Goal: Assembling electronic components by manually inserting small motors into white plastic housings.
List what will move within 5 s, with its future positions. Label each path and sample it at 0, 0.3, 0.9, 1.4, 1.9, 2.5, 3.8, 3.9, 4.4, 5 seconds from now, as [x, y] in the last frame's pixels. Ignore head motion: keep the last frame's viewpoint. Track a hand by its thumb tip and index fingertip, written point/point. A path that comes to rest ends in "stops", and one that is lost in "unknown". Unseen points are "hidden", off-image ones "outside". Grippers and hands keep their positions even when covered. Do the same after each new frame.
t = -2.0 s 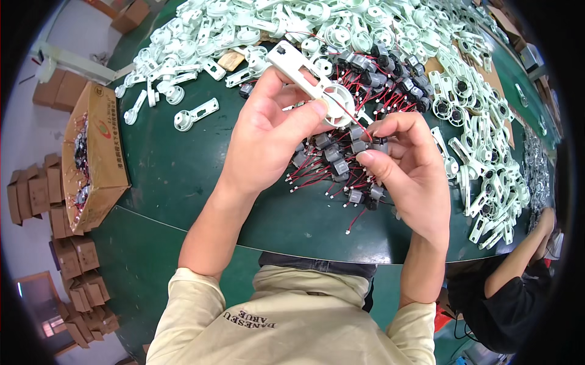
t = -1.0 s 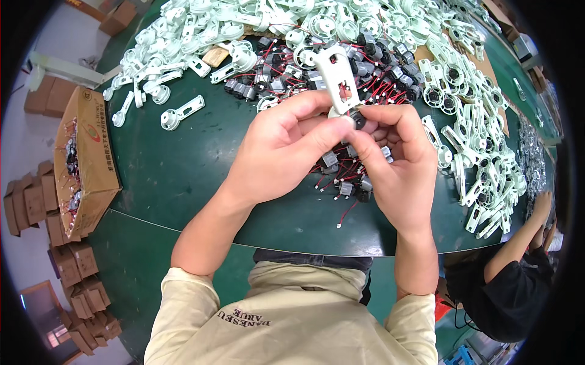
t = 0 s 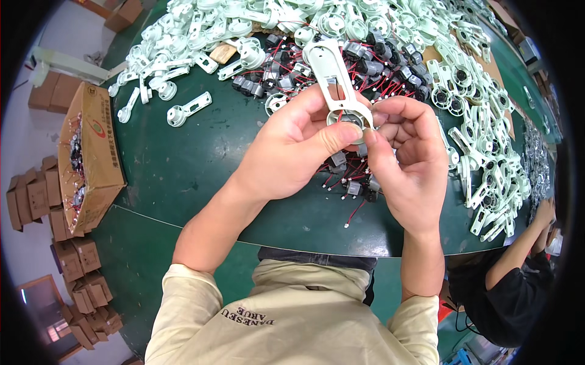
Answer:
white plastic housing: [338, 89] [349, 87] [356, 92] [358, 94] [350, 99] hidden hidden hidden hidden hidden
small motor with red and black wires: [349, 123] [360, 117] [369, 122] [364, 124] [357, 131] hidden hidden hidden hidden hidden
white plastic housing: [189, 109] [189, 109] [189, 109] [189, 109] [189, 109] [189, 109] [329, 70] [330, 72] [332, 79] [332, 83]
left hand: [354, 128]/[366, 103] [354, 120]/[358, 89] [361, 138]/[353, 108] [357, 135]/[350, 105] [363, 143]/[345, 112] [200, 111]/[186, 92] [323, 98]/[329, 71] [327, 100]/[330, 74] [332, 100]/[333, 75] [339, 111]/[338, 81]
right hand: [366, 137]/[380, 103] [378, 123]/[389, 95] [372, 119]/[375, 101] [375, 124]/[370, 103] [358, 133]/[363, 111] [386, 190]/[380, 176] [360, 113]/[369, 115] [358, 117]/[369, 115] [360, 110]/[369, 113] [361, 113]/[365, 109]

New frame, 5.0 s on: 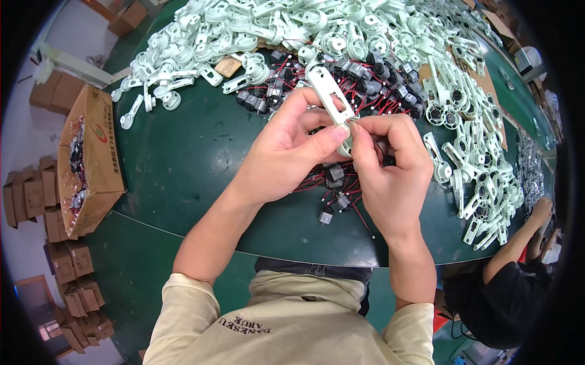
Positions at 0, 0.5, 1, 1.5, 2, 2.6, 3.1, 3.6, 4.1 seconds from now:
white plastic housing: [335, 105] [333, 107] [291, 78] [343, 107] [315, 99] [317, 99] [322, 98] [352, 98] [354, 100]
small motor with red and black wires: [388, 157] [386, 154] [357, 133] [359, 131] [331, 124] [331, 128] [334, 127] [357, 127] [356, 129]
left hand: [339, 130]/[339, 101] [339, 130]/[342, 109] [300, 96]/[293, 79] [337, 139]/[341, 116] [333, 136]/[336, 96] [337, 135]/[345, 106] [337, 134]/[344, 104] [348, 141]/[343, 109] [349, 140]/[343, 109]
right hand: [359, 131]/[363, 128] [356, 130]/[361, 126] [351, 150]/[360, 121] [356, 144]/[366, 122] [352, 142]/[356, 114] [346, 142]/[355, 124] [352, 137]/[355, 127] [358, 127]/[363, 109] [363, 128]/[360, 111]

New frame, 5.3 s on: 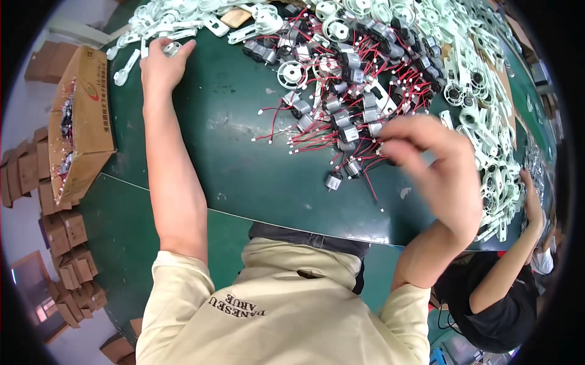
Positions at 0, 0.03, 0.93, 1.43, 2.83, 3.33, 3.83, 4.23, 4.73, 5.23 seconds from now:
white plastic housing: [171, 48] [178, 46] [345, 29] [374, 54] [378, 60] [380, 67] [380, 68] [381, 72] [383, 72] [374, 67]
small motor with red and black wires: hidden hidden [392, 99] [430, 131] [425, 139] [426, 140] [427, 139] [426, 138] [425, 139] [420, 135]
left hand: [190, 41]/[167, 41] [195, 43]/[171, 41] [313, 39]/[343, 33] [360, 72]/[372, 57] [377, 97]/[378, 59] [377, 98]/[378, 67] [380, 99]/[378, 70] [381, 102]/[379, 69] [385, 105]/[383, 69] [384, 101]/[383, 79]
right hand: [413, 143]/[413, 128] [386, 163]/[384, 149] [408, 122]/[398, 107] [398, 102]/[408, 101] [398, 100]/[405, 100] [397, 100]/[406, 96] [396, 100]/[405, 96] [398, 100]/[408, 96] [397, 104]/[407, 102] [393, 101]/[400, 98]

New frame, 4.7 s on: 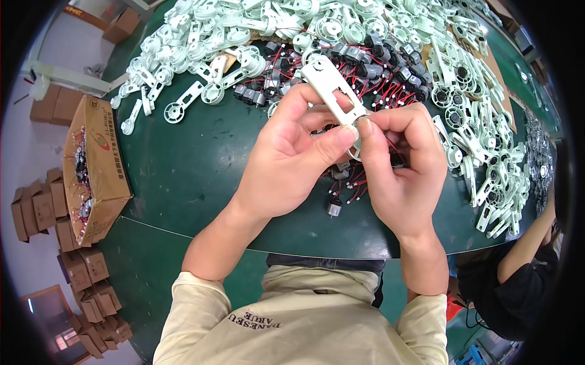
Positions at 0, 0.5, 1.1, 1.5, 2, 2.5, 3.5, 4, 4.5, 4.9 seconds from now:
white plastic housing: [340, 102] [331, 100] [337, 100] [335, 107] [329, 101] [337, 99] [309, 81] [347, 90] [323, 87] [323, 87]
small motor with red and black wires: [398, 155] [392, 152] [398, 154] [398, 153] [398, 151] [399, 150] [364, 131] [362, 123] [336, 118] [338, 121]
left hand: [349, 133]/[343, 96] [348, 130]/[344, 106] [346, 135]/[343, 104] [344, 134]/[340, 108] [341, 130]/[332, 93] [342, 130]/[340, 101] [319, 103]/[310, 75] [343, 131]/[344, 105] [336, 131]/[340, 92] [341, 135]/[342, 92]
right hand: [364, 127]/[373, 123] [359, 125]/[365, 121] [365, 126]/[374, 117] [362, 128]/[372, 115] [365, 127]/[370, 112] [363, 128]/[373, 121] [360, 149]/[365, 121] [363, 135]/[372, 116] [359, 130]/[360, 108] [359, 128]/[359, 112]

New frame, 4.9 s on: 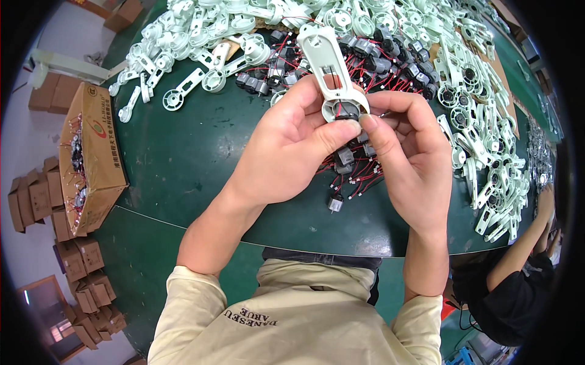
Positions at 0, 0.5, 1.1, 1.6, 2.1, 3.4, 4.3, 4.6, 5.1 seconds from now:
white plastic housing: [333, 78] [349, 73] [359, 79] [353, 90] [479, 76] hidden hidden hidden hidden
small motor with red and black wires: [346, 113] [363, 106] [370, 111] [357, 122] [481, 98] hidden hidden hidden hidden
white plastic housing: [216, 71] [216, 71] [216, 71] [216, 71] hidden [313, 69] [343, 84] stops
small motor with red and black wires: hidden hidden hidden hidden hidden [387, 152] [400, 148] stops
left hand: [350, 128]/[352, 84] [357, 124]/[358, 87] [362, 124]/[358, 87] [362, 134]/[342, 110] [232, 58]/[224, 50] [323, 104]/[331, 74] [335, 107]/[349, 90] [336, 110]/[344, 84] [344, 120]/[342, 81]
right hand: [368, 122]/[369, 105] [381, 106]/[380, 91] [382, 108]/[380, 93] [358, 122]/[364, 104] [483, 99]/[487, 94] [390, 115]/[379, 114] [369, 129]/[378, 131] stops

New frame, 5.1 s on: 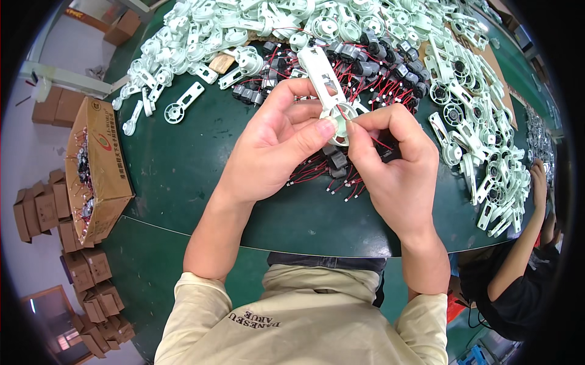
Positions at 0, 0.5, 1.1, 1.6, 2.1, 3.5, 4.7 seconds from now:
white plastic housing: [329, 93] [329, 103] [282, 78] [323, 86] [341, 90] [347, 88] [424, 76]
small motor with red and black wires: [388, 146] [387, 146] [365, 125] [355, 119] [354, 121] [348, 118] [429, 98]
left hand: [330, 125]/[327, 88] [336, 128]/[335, 96] [288, 91]/[285, 76] [324, 114]/[318, 84] [335, 125]/[334, 103] [343, 130]/[340, 92] [299, 105]/[297, 76]
right hand: [354, 131]/[365, 131] [354, 124]/[359, 120] [355, 136]/[356, 113] [355, 134]/[357, 107] [349, 133]/[362, 115] [353, 117]/[359, 101] [432, 93]/[434, 84]

